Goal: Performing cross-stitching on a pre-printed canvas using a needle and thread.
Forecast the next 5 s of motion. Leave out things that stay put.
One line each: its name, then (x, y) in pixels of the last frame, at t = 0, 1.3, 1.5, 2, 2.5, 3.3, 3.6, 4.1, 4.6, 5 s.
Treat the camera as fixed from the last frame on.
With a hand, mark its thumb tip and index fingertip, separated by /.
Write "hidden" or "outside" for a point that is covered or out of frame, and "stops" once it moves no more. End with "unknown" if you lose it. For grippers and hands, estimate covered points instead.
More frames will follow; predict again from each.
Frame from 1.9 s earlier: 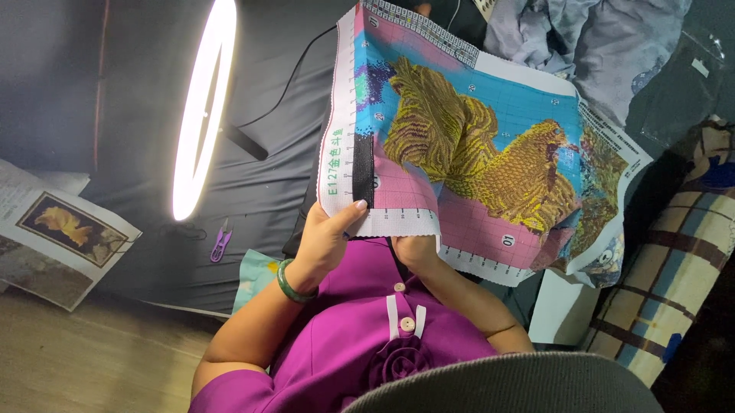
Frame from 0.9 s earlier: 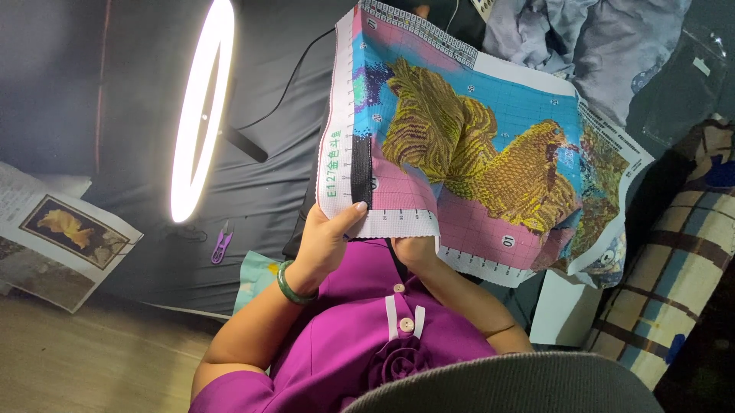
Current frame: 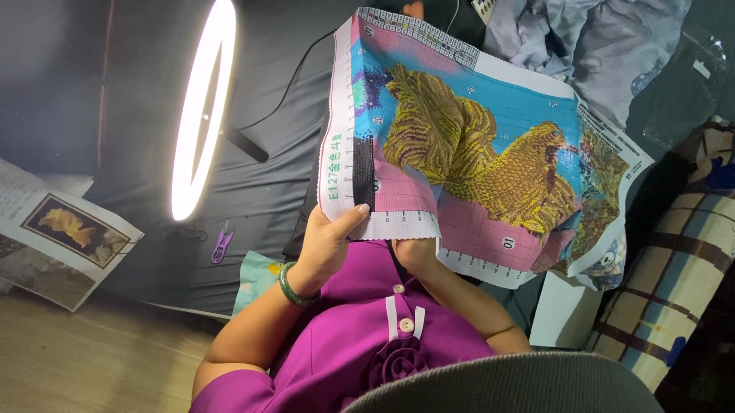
needle with black thread: hidden hidden hidden (367, 225) (365, 219) (629, 278) (494, 217) (347, 224) stops
left hand: (374, 204)/(362, 193) (366, 215)/(355, 203) (364, 218)/(354, 205) (365, 222)/(357, 209) (350, 220)/(345, 205) (317, 210)/(316, 189) (334, 223)/(323, 201) (339, 226)/(326, 208) stops
right hand: (418, 256)/(432, 267) (374, 266)/(380, 265) (398, 276)/(393, 267) (371, 219)/(372, 223) (374, 224)/(369, 212) (686, 268)/(673, 287) (508, 215)/(506, 215) (358, 224)/(351, 220) stops

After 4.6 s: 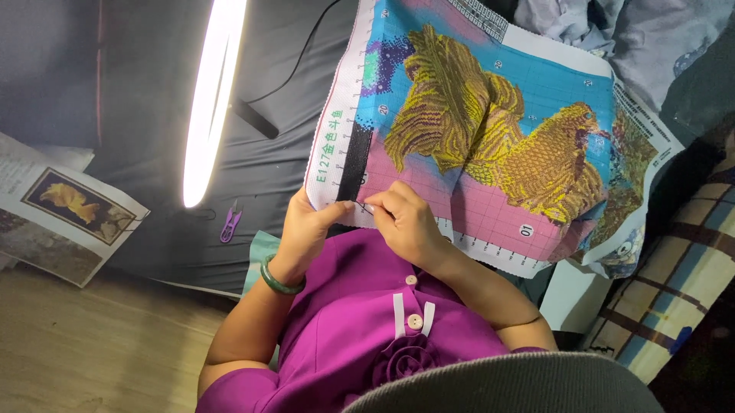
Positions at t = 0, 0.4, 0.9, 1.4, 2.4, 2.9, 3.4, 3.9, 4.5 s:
needle with black thread: (362, 203) (364, 203) (364, 204) (363, 203) (662, 239) (359, 203) (357, 203) (360, 204) (352, 205)
left hand: (355, 207)/(342, 189) (357, 203)/(343, 189) (362, 201)/(348, 180) (357, 202)/(332, 176) (349, 205)/(345, 191) (354, 201)/(343, 186) (354, 203)/(344, 189) (359, 202)/(348, 185) (350, 205)/(330, 181)
right hand: (375, 205)/(366, 202) (377, 206)/(370, 202) (372, 201)/(370, 198) (361, 202)/(362, 189) (725, 254)/(695, 257) (370, 205)/(363, 200) (372, 205)/(362, 201) (367, 200)/(366, 200) (352, 202)/(354, 203)

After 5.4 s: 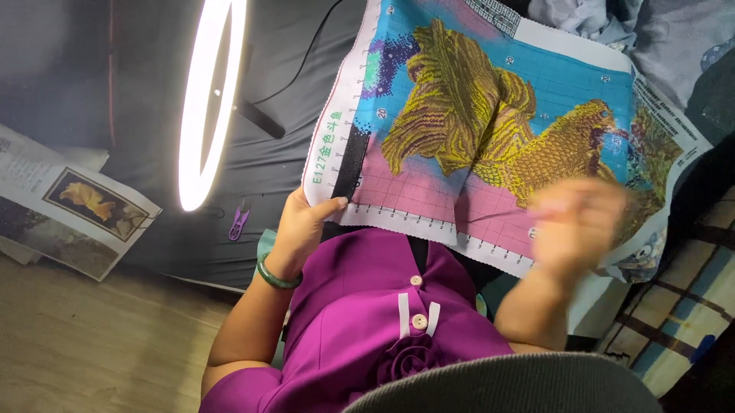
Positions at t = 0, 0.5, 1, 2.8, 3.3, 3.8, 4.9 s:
needle with black thread: (532, 208) (360, 203) (361, 204) (695, 263) (445, 195) (363, 205) (362, 205)
right hand: (572, 202)/(580, 194) (370, 204)/(364, 202) (373, 203)/(367, 202) outside/(733, 301) (454, 192)/(450, 193) (373, 206)/(366, 202) (370, 203)/(366, 201)

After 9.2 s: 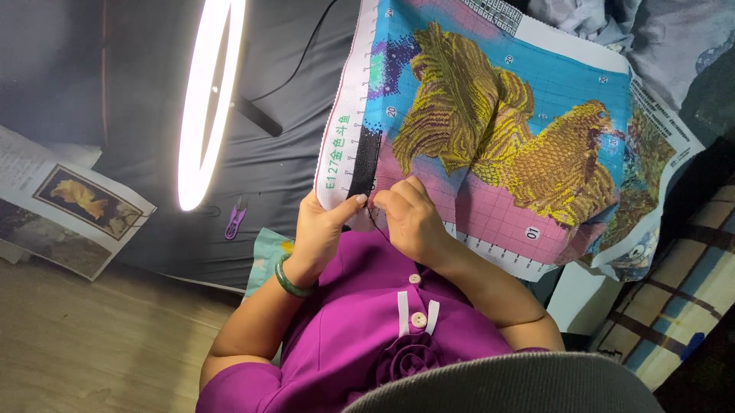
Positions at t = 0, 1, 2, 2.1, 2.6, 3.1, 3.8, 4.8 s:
needle with black thread: (371, 203) (375, 201) (681, 230) (671, 224) (399, 197) (359, 200) (363, 201) (472, 205)
left hand: (367, 200)/(357, 188) (368, 205)/(349, 182) (362, 204)/(359, 182) (359, 202)/(358, 182) (359, 194)/(345, 178) (356, 195)/(341, 179) (358, 195)/(346, 182) (353, 206)/(342, 178)
right hand: (377, 200)/(376, 203) (383, 202)/(381, 196) outside/(725, 245) outside/(711, 234) (411, 192)/(403, 194) (370, 201)/(363, 195) (371, 198)/(368, 196) (520, 228)/(542, 207)

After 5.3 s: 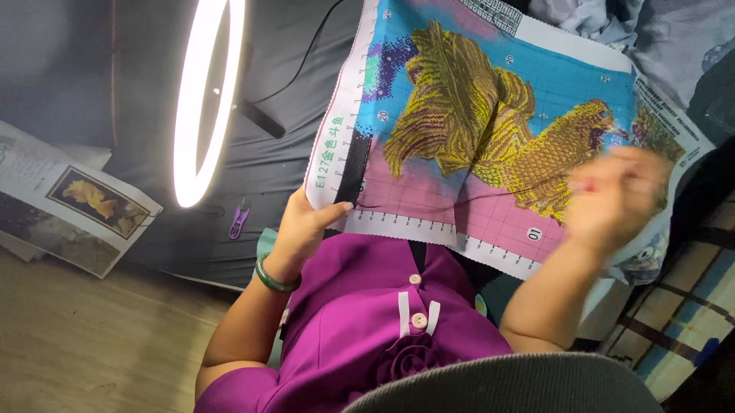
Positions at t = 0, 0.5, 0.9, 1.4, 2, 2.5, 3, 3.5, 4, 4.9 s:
needle with black thread: (571, 179) (358, 201) (358, 201) (361, 202) (353, 203) (488, 205) (488, 172) (361, 202) stops
right hand: (610, 160)/(619, 158) (368, 202)/(361, 199) (369, 202)/(362, 200) (366, 197)/(368, 199) (352, 197)/(355, 200) (540, 208)/(551, 207) (507, 164)/(504, 160) (372, 204)/(367, 199) (374, 203)/(368, 203) (363, 199)/(362, 187)

